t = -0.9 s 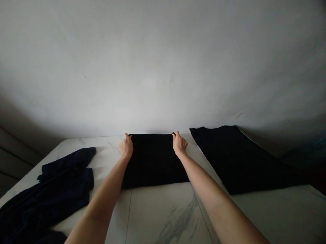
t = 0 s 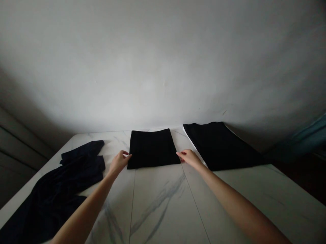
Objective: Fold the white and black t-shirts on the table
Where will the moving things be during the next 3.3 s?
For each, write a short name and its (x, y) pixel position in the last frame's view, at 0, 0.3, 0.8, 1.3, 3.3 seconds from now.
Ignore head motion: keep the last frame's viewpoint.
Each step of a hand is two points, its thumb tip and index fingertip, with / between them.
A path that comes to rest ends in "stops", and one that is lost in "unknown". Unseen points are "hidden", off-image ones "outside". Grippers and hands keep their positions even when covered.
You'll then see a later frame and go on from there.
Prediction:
folded black t-shirt: (152, 148) (153, 149) (152, 150) (154, 168) (153, 172)
left hand: (131, 154)/(128, 154) (133, 160)/(131, 159) (130, 159)/(131, 158) (125, 187)/(128, 183) (136, 148)/(133, 152)
right hand: (176, 152)/(179, 157) (174, 157)/(178, 162) (175, 154)/(178, 154) (185, 172)/(186, 171) unknown

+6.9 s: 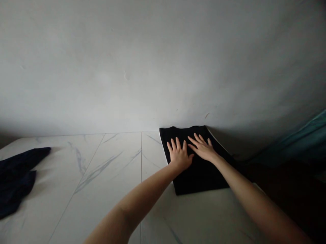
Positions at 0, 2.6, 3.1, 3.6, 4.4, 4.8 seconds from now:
navy blue t-shirt: (14, 180) outside (64, 218) (70, 218) (60, 178) (85, 127)
left hand: (192, 152)/(184, 141) (62, 214)/(76, 209) (71, 178)/(74, 175) unknown

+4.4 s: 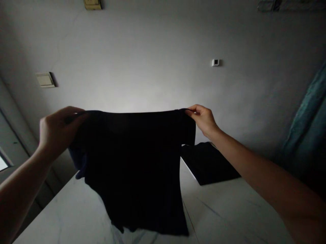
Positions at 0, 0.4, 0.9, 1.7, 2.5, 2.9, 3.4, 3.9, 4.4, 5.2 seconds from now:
navy blue t-shirt: (140, 169) (146, 144) (153, 150) (149, 182) (150, 176) (149, 176) (151, 180) (153, 175) (150, 173) (151, 176)
left hand: (87, 115)/(85, 112) (103, 104)/(101, 104) (120, 134)/(116, 133) (147, 159)/(147, 160) (151, 158)/(149, 159) (152, 160)/(147, 160) (155, 165)/(153, 161) (154, 160)/(153, 152) (152, 157)/(149, 158) (155, 158)/(153, 159)
right hand: (183, 110)/(184, 112) (177, 98)/(179, 100) (188, 117)/(189, 118) (149, 165)/(150, 165) (150, 163)/(152, 160) (153, 158)/(151, 160) (152, 163)/(152, 164) (162, 155)/(166, 153) (159, 161)/(160, 155) (155, 158)/(157, 155)

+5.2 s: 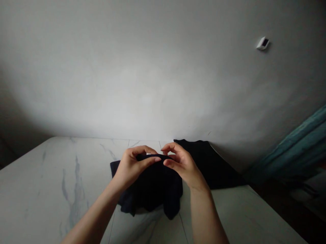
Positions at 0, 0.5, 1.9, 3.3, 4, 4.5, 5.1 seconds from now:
left hand: (161, 157)/(157, 157) (159, 157)/(156, 155) (158, 161)/(156, 160) (134, 138)/(131, 143) (139, 143)/(140, 147) (156, 160)/(152, 158) (158, 162)/(156, 161)
right hand: (162, 159)/(163, 152) (169, 157)/(169, 158) (164, 162)/(162, 156) (151, 178)/(151, 176) (158, 160)/(155, 160) (160, 163)/(160, 162) (164, 165)/(160, 165)

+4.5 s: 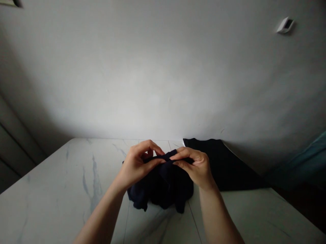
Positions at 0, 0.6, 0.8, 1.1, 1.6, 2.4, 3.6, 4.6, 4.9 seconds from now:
navy blue t-shirt: (160, 184) (159, 186) (160, 186) (162, 185) hidden hidden (154, 188) (150, 177) (151, 179)
left hand: (166, 159)/(162, 157) (168, 160)/(166, 159) (167, 159)/(170, 158) (162, 153)/(165, 153) (112, 116)/(112, 116) unknown
right hand: (171, 161)/(171, 160) (174, 163)/(171, 164) (175, 162)/(171, 163) (177, 156)/(174, 156) (206, 114)/(203, 116) (236, 119)/(233, 117) (173, 145)/(173, 145) (170, 142)/(168, 143) (168, 144)/(165, 146)

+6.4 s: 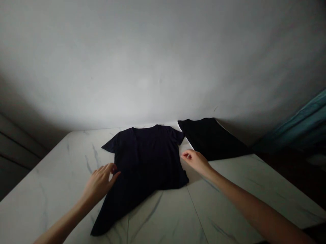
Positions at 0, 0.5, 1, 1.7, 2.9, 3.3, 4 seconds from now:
navy blue t-shirt: (147, 164) (147, 164) (147, 159) (151, 174) stops
left hand: (120, 170)/(117, 170) (113, 209)/(112, 194) (113, 178)/(109, 175) (106, 223)/(107, 216) (125, 157)/(119, 150) (141, 153)/(141, 145) (134, 138)/(132, 134)
right hand: (180, 155)/(180, 156) (182, 188)/(186, 182) (182, 160)/(183, 161) (197, 195)/(193, 177) (161, 147)/(165, 139) (147, 154)/(145, 146) (157, 130)/(158, 127)

